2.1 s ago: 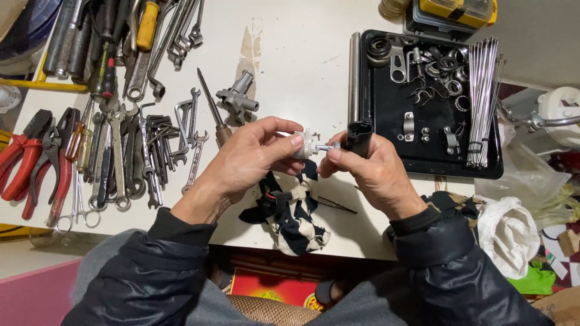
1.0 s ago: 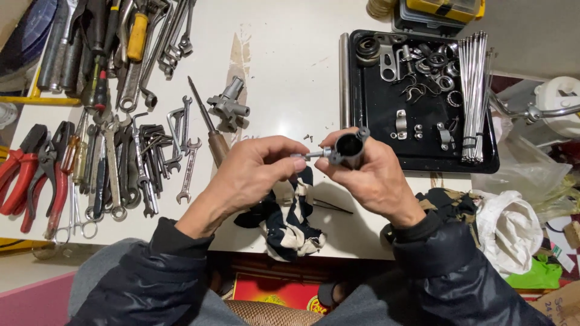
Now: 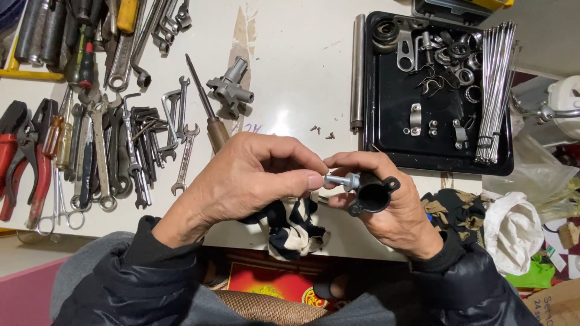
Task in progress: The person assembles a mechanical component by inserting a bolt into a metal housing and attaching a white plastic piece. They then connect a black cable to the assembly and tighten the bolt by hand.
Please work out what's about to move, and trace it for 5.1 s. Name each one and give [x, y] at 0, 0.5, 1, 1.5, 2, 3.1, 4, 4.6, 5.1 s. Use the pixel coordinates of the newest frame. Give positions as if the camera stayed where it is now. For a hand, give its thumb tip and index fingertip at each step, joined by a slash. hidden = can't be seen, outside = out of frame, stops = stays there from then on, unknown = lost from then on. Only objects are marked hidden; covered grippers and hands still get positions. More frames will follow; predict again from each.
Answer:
silver bolt-like shaft: [341, 181] [338, 179] [334, 165] [295, 113] [227, 64] [362, 133] [357, 127] stops
black flanged cylinder: [373, 194] [370, 180] [365, 172] [340, 180] [337, 178] hidden [346, 170] stops
grey metal housing: [231, 88] [231, 88] [231, 88] [231, 88] [231, 88] [231, 88] [252, 79] [248, 90] [299, 138]
left hand: [319, 181]/[325, 178] [319, 178]/[325, 178] [310, 162]/[318, 161] [271, 114]/[277, 113] [204, 79]/[210, 73] [264, 109]/[244, 84] [239, 108]/[236, 78] [232, 100]/[235, 83] [280, 148]/[288, 121]
right hand: [328, 205]/[337, 160] [334, 193]/[350, 159] [340, 181]/[349, 169] [334, 194]/[355, 180] [336, 192]/[352, 167] [361, 141]/[347, 139] [364, 143]/[360, 132] stops

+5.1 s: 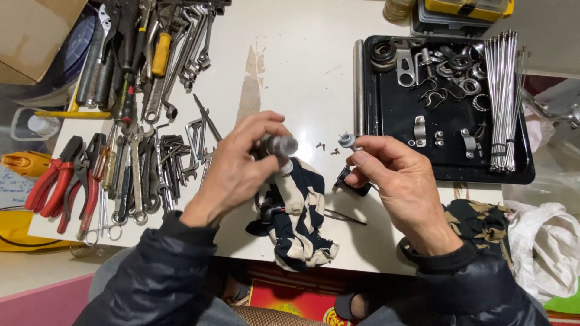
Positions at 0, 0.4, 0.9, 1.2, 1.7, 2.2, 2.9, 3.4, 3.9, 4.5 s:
silver bolt-like shaft: [349, 142] [341, 147] [340, 146] [339, 151] [344, 164] [345, 169] [366, 176] [352, 171] [334, 172] [328, 166]
grey metal housing: [275, 147] [240, 156] [242, 150] [266, 156] [278, 155] [285, 157] [274, 155] [255, 156] [264, 154] [273, 157]
left hand: [281, 161]/[287, 137] [277, 151]/[269, 126] [257, 126]/[284, 130] [267, 137]/[305, 146] [274, 145]/[298, 148] [280, 144]/[305, 150] [284, 142]/[304, 146] [282, 139]/[303, 149] [283, 141]/[304, 149] [291, 146]/[299, 149]
right hand: [358, 154]/[353, 143] [351, 159]/[347, 147] [348, 160]/[352, 148] [350, 160]/[353, 152] [366, 152]/[354, 154] [359, 155]/[348, 166] [361, 163]/[354, 173] [361, 152]/[349, 169] [353, 159]/[347, 162] [350, 167]/[342, 156]

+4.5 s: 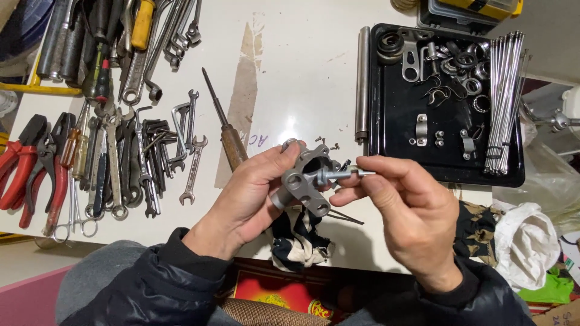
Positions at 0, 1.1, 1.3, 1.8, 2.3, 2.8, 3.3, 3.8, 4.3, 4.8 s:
silver bolt-like shaft: [343, 174] [336, 179] [334, 185] [332, 186] hidden hidden hidden [328, 182] [324, 180] [313, 166]
grey metal housing: [304, 177] [312, 182] [314, 185] [313, 181] [317, 175] [319, 175] [320, 177] [315, 176] [316, 180] [309, 174]
left hand: [298, 147]/[306, 149] [306, 157]/[306, 149] [308, 156]/[315, 151] [308, 161]/[307, 143] [314, 164]/[303, 131] [315, 167]/[302, 134] [317, 169]/[307, 136] [307, 159]/[300, 129] [305, 161]/[306, 137] [302, 150]/[316, 153]
right hand: [368, 177]/[358, 163] [339, 191]/[333, 179] [329, 193]/[340, 189] [333, 191]/[336, 193] [334, 193]/[338, 200] [335, 192]/[335, 196] [336, 192]/[335, 201] [330, 189]/[326, 190] [329, 185]/[332, 189] [358, 161]/[356, 159]

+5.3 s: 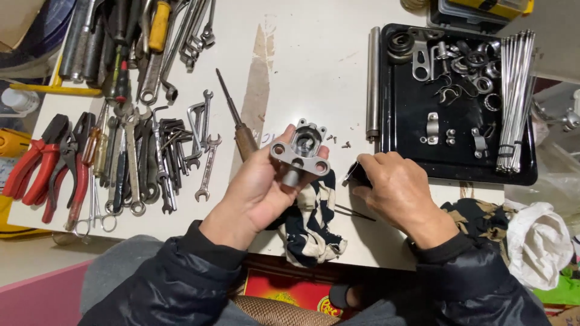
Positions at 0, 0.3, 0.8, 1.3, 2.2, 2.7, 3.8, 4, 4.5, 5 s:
silver bolt-like shaft: [306, 145] [302, 144] [298, 140] [262, 112] [272, 118] [291, 131] [317, 154] hidden hidden hidden
black flanged cylinder: [357, 176] [354, 177] [351, 191] stops
grey metal housing: [302, 154] [298, 153] [294, 148] [259, 121] [273, 128] [289, 141] [313, 164] stops
white plastic switch with black cable: hidden hidden hidden [292, 159] [320, 156] [340, 154] [341, 156] [333, 162] [326, 163] [327, 161]
left hand: [291, 141]/[294, 123] [286, 128]/[299, 135] [281, 125]/[290, 129] [238, 97]/[256, 101] [250, 109]/[266, 96] [270, 120]/[286, 106] [303, 140]/[318, 129] [304, 141]/[320, 130] stops
right hand: [357, 192]/[368, 168] [361, 189]/[364, 172] [393, 172]/[396, 161] [324, 181]/[325, 167] [307, 169]/[290, 150] [354, 162]/[349, 144] [356, 171]/[351, 138] [345, 179]/[344, 142] [339, 178]/[335, 146] [338, 175]/[336, 143]

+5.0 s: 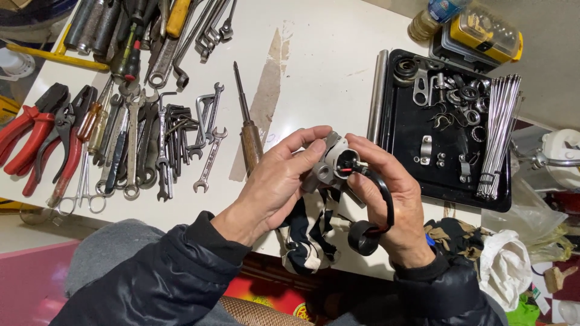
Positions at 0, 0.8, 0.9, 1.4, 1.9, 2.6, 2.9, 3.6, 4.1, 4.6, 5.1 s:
grey metal housing: [324, 165] [319, 161] [319, 161] [319, 155] [319, 141] [324, 144] stops
white plastic switch with black cable: [342, 161] [340, 163] [340, 163] [341, 159] [343, 155] [348, 159] [352, 164] [348, 161] [352, 165] [359, 166] [363, 164]
left hand: [322, 143]/[332, 133] [324, 150]/[330, 133] [324, 150]/[330, 134] [328, 152]/[329, 129] [331, 154]/[325, 124] [330, 158]/[334, 129] stops
right hand: [350, 175]/[350, 146] [349, 178]/[349, 148] [350, 178]/[350, 149] [346, 179]/[352, 148] [345, 183]/[352, 145] [346, 179]/[359, 146] [356, 176]/[361, 153] [347, 179]/[359, 155] [355, 178]/[359, 155] [361, 184]/[368, 154] [370, 184]/[373, 151]

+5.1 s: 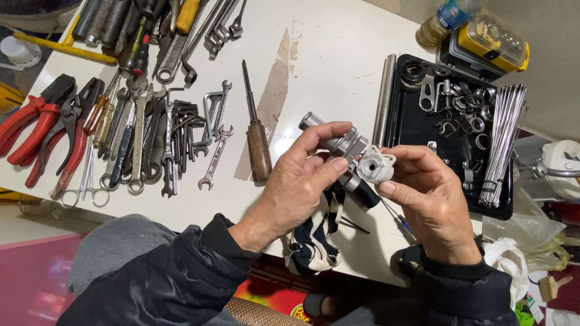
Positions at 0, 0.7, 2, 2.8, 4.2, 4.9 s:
grey metal housing: [342, 146] [344, 153] [326, 159] [331, 160] [334, 160] [335, 157]
white plastic switch with black cable: [374, 167] [368, 171] [354, 167] [358, 172] stops
left hand: [345, 162]/[352, 128] [350, 171]/[354, 133] [336, 167]/[309, 130] [341, 174]/[317, 133] [343, 174]/[321, 129] [342, 172]/[320, 125]
right hand: [381, 188]/[384, 154] [370, 188]/[376, 162] [359, 184]/[362, 159] [362, 183]/[363, 165] [364, 190]/[366, 166] [367, 189]/[373, 161]

